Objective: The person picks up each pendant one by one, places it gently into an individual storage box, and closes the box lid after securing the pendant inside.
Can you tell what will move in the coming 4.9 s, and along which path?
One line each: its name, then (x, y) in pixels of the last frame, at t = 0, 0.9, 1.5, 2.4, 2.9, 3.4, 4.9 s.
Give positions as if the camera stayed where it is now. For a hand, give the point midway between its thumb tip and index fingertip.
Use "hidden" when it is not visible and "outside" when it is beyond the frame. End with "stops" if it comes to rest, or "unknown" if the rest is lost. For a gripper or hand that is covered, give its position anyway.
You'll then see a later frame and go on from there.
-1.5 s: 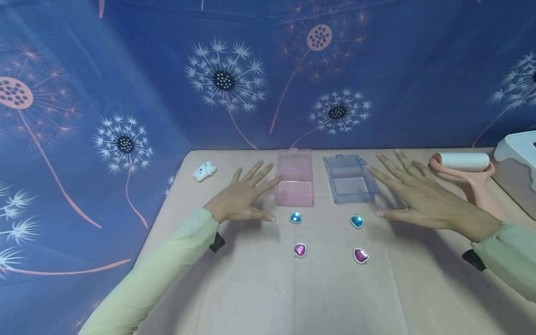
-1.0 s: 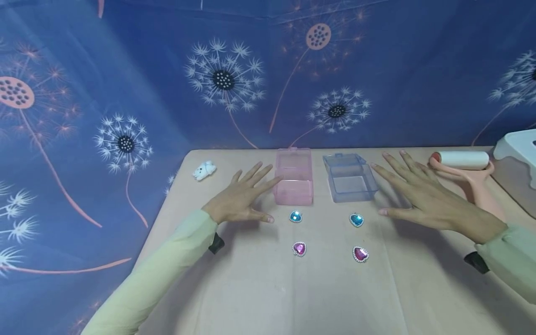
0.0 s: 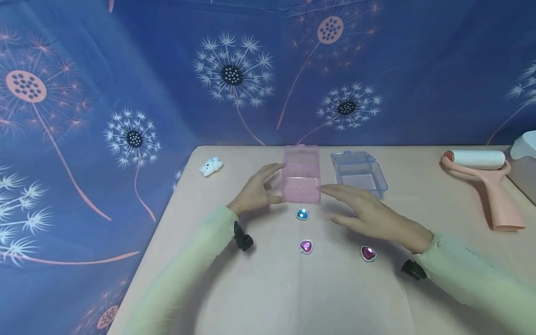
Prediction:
blue heart pendant: (302, 214) (303, 215) (303, 216) (304, 184) (298, 176) (292, 184) (292, 188)
right hand: (332, 205) (306, 217) (307, 220) (307, 186) (302, 179) (296, 187) (310, 189)

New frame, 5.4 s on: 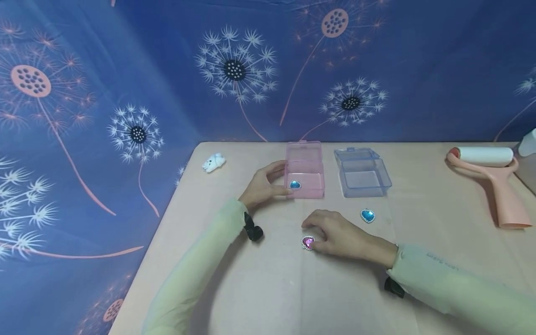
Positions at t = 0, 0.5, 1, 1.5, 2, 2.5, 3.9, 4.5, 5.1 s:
magenta heart pendant: (308, 243) (309, 243) (308, 242) (309, 225) (314, 192) (310, 172) (302, 181) (307, 182) (307, 182)
left hand: (295, 176) (294, 176) (294, 177) (294, 176) (294, 177) (295, 177) (294, 177) (294, 177) (305, 163)
right hand: (313, 237) (312, 245) (311, 246) (314, 231) (319, 196) (315, 177) (310, 181) (314, 177) (361, 202)

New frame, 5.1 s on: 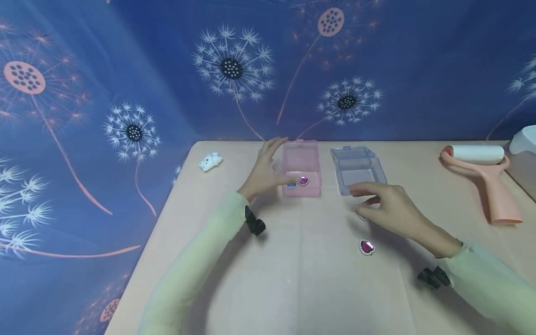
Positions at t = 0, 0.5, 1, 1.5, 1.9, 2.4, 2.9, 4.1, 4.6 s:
blue heart pendant: (362, 214) (362, 214) (362, 214) (365, 213) (368, 214) (376, 173) (351, 173) (348, 181) (348, 181)
left hand: (301, 161) (372, 177) (365, 176) stops
right hand: (357, 200) (379, 208) (374, 214) (371, 215) (373, 217) (381, 175) (356, 175) (365, 170) (382, 222)

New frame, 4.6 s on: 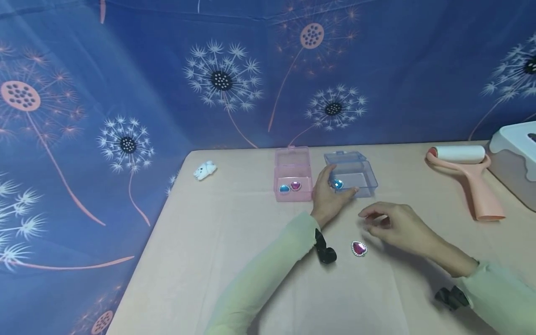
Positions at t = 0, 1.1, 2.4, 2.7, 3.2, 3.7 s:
magenta heart pendant: (358, 248) (360, 245) (359, 168) (355, 172) hidden hidden
right hand: (370, 222) (360, 249) (360, 169) (357, 176) (355, 185) (355, 185)

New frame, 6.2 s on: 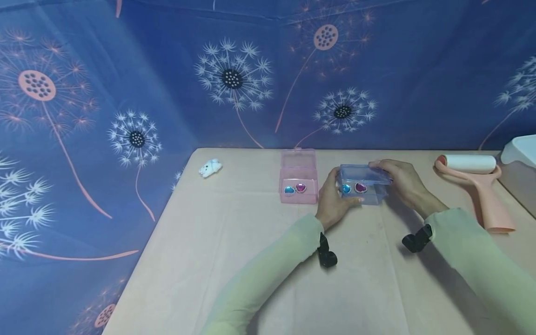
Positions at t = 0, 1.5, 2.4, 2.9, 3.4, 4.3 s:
left hand: (360, 183) (358, 182) (312, 175) (291, 181) (295, 181) (296, 182)
right hand: (378, 164) (373, 178) (342, 147) (321, 151) (324, 154) (318, 149)

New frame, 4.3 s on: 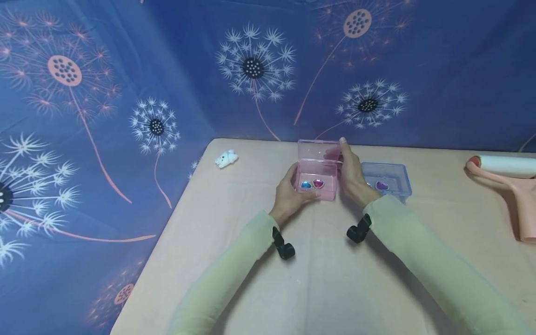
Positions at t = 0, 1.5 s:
right hand: (340, 144) (324, 176)

